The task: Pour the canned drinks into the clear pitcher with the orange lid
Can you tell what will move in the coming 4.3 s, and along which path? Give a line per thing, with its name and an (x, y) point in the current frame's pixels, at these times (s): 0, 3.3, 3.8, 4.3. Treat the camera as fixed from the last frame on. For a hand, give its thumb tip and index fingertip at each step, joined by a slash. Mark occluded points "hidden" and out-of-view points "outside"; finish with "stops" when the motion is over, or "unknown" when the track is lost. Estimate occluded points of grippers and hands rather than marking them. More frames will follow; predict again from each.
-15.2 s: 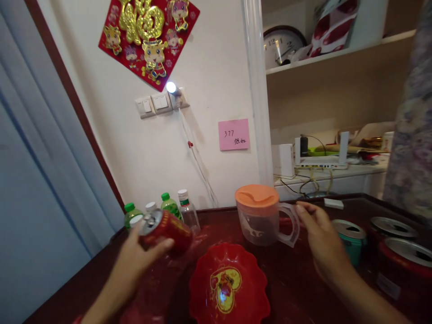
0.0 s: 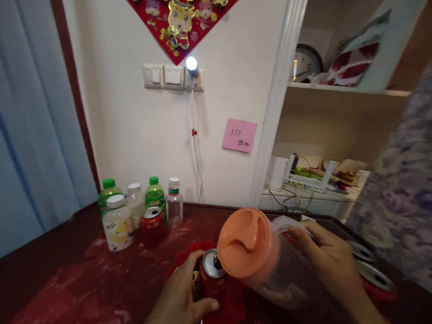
clear pitcher with orange lid: (267, 258) (243, 211) stops
red drink can: (213, 276) (284, 226) (290, 228) hidden
left hand: (216, 304)/(215, 259) (312, 242)/(297, 218) unknown

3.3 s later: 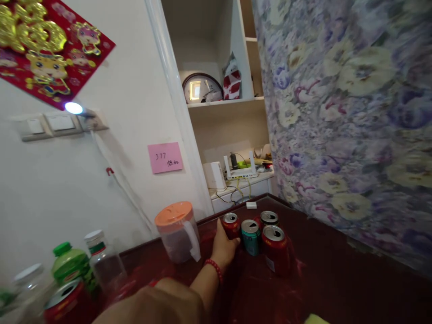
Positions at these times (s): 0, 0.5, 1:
red drink can: (71, 307) (71, 307) (61, 315)

